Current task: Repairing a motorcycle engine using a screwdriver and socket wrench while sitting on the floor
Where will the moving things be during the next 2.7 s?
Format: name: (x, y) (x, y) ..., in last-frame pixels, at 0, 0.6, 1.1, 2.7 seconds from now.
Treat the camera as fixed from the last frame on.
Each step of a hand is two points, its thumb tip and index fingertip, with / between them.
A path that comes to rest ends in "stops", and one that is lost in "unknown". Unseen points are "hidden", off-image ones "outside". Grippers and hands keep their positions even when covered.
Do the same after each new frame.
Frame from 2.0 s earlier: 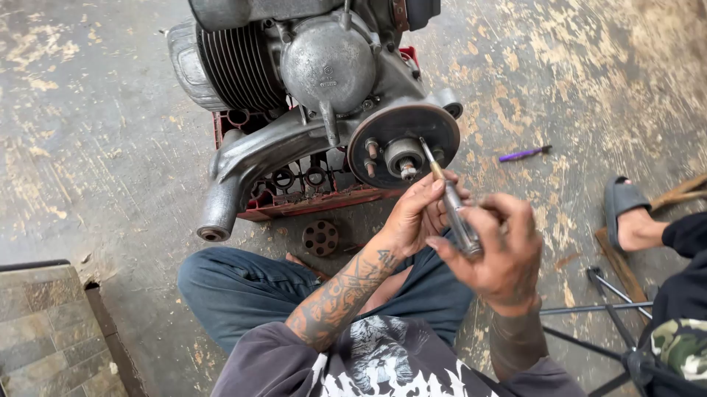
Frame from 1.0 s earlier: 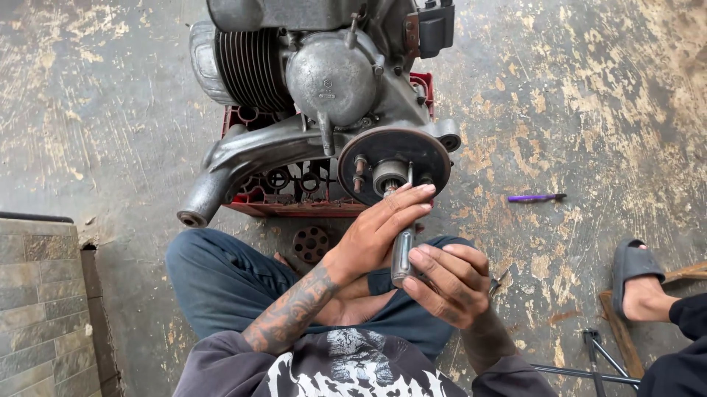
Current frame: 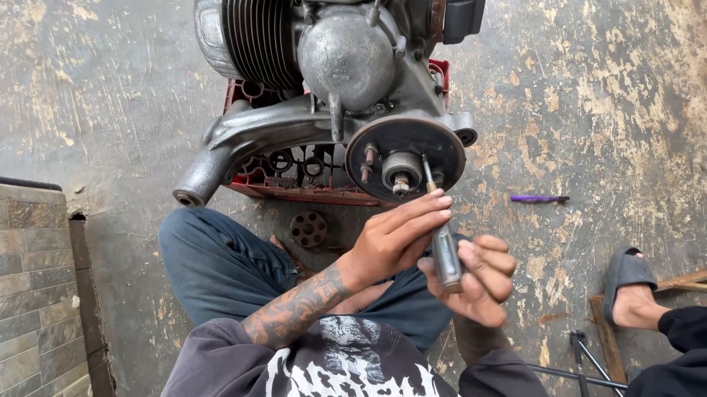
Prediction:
screwdriver with a dark grey handle: (439, 223) (435, 197) (419, 189) (401, 306)
left hand: (437, 231)/(447, 214) (425, 227)/(437, 208) (370, 141)/(375, 109) (393, 252)/(408, 247)
right hand: (423, 266)/(468, 284) (407, 283)/(433, 280) (389, 268)/(405, 262) (361, 376)/(377, 363)

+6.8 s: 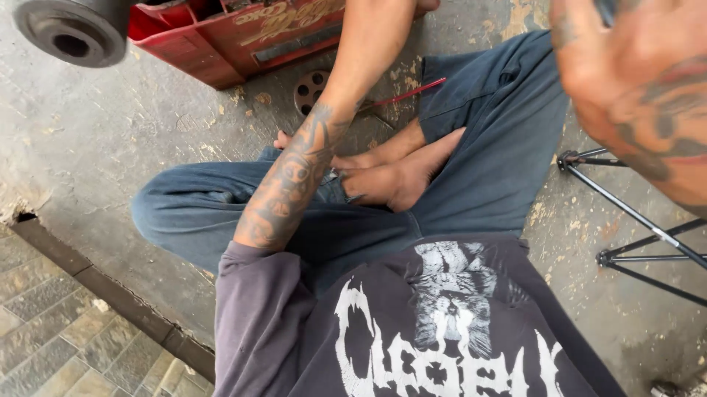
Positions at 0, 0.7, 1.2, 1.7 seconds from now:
screwdriver with a dark grey handle: (605, 11) outside outside outside
left hand: outside outside (474, 19)/outside outside

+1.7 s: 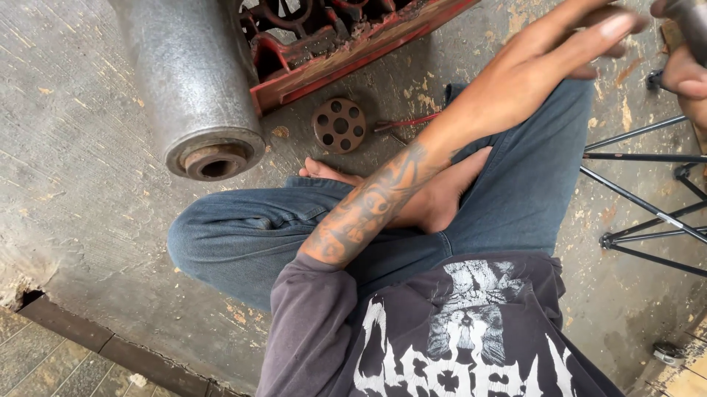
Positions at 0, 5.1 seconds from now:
left hand: (601, 34)/outside outside

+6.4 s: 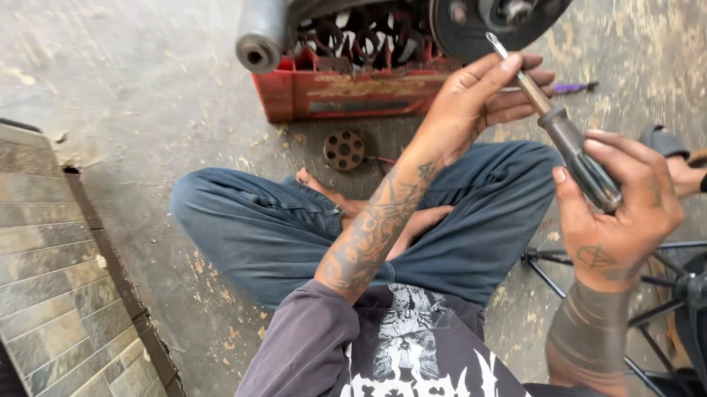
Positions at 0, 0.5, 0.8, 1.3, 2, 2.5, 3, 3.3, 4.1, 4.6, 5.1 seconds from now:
screwdriver with a dark grey handle: (550, 117) (537, 109) (532, 95) (529, 94) (531, 93) (591, 81) (578, 87) (582, 101) (565, 66) (573, 70) (572, 96)
left hand: (505, 67)/(533, 62) (516, 51)/(528, 63) (501, 51)/(514, 62) (502, 52)/(515, 66) (504, 47)/(513, 69) (595, 98)/(613, 71) (580, 116)/(596, 86) (586, 122)/(603, 63) (558, 155)/(563, 83) (588, 103)/(598, 94) (573, 125)/(588, 97)
right hand: (559, 167)/(590, 145) (551, 156)/(548, 145) (572, 148)/(546, 133) (572, 138)/(543, 124) (541, 137)/(562, 117) (556, 155)/(608, 95) (551, 179)/(550, 142) (568, 179)/(547, 171) (541, 191)/(519, 166) (527, 205)/(495, 185) (544, 194)/(549, 164)

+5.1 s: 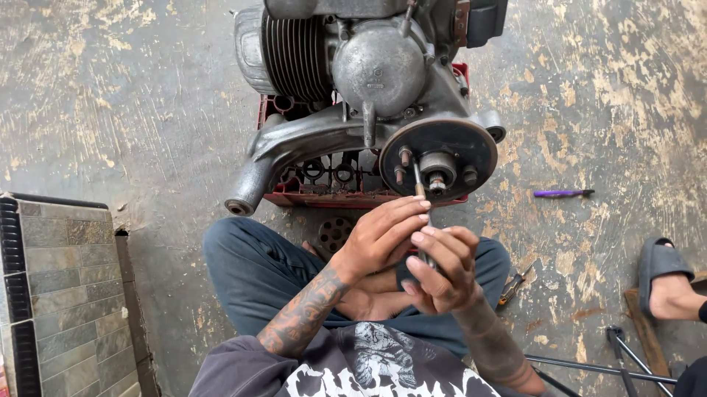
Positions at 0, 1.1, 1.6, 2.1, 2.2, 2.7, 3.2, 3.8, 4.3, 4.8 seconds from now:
screwdriver with a dark grey handle: (423, 212) (410, 200) (415, 209) (413, 213) (408, 215) (418, 197) (422, 188) (579, 306) (519, 234) (497, 208)
left hand: (418, 233)/(429, 215) (418, 222)/(433, 197) (389, 186)/(391, 146) (388, 155)/(392, 129) (389, 156)/(393, 130) (388, 155)/(393, 128) (384, 154)/(392, 128) (394, 183)/(387, 140) (383, 157)/(382, 145) (392, 164)/(390, 156)
right hand: (405, 278)/(404, 257) (390, 273)/(392, 263) (390, 291)/(405, 282) (393, 290)/(404, 280) (381, 288)/(394, 277) (401, 282)/(412, 270) (416, 267)/(428, 256) (568, 312)/(562, 302) (477, 199)/(480, 189) (474, 175)/(468, 175)

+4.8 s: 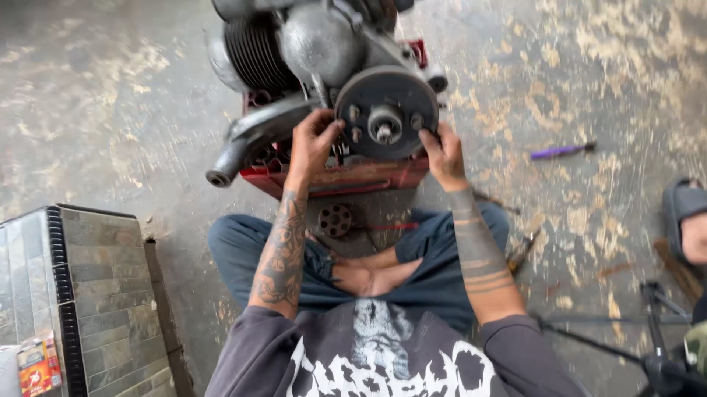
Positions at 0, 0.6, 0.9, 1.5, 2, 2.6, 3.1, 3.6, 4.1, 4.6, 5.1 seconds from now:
red toothbrush: (388, 227) (388, 227) (392, 199) (421, 147) (367, 148) (365, 128) (467, 125) (398, 145) (405, 133) (439, 122) (429, 45)
left hand: (341, 126)/(339, 119) (334, 220)/(328, 192) (332, 213)/(329, 189) (323, 203)/(321, 181) (333, 96)/(327, 57) (326, 94)/(323, 68) (335, 92)/(335, 81) (339, 88)/(341, 74) (329, 87)/(322, 61) (328, 90)/(323, 66) (334, 94)/(332, 72)
right hand: (421, 130)/(419, 133) (398, 232)/(394, 216) (397, 208)/(401, 205) (415, 169)/(418, 160) (375, 172)/(376, 155) (369, 163)/(372, 166) (467, 151)/(468, 152) (421, 161)/(422, 159) (420, 153)/(421, 151) (450, 149)/(446, 152) (465, 47)/(468, 46)

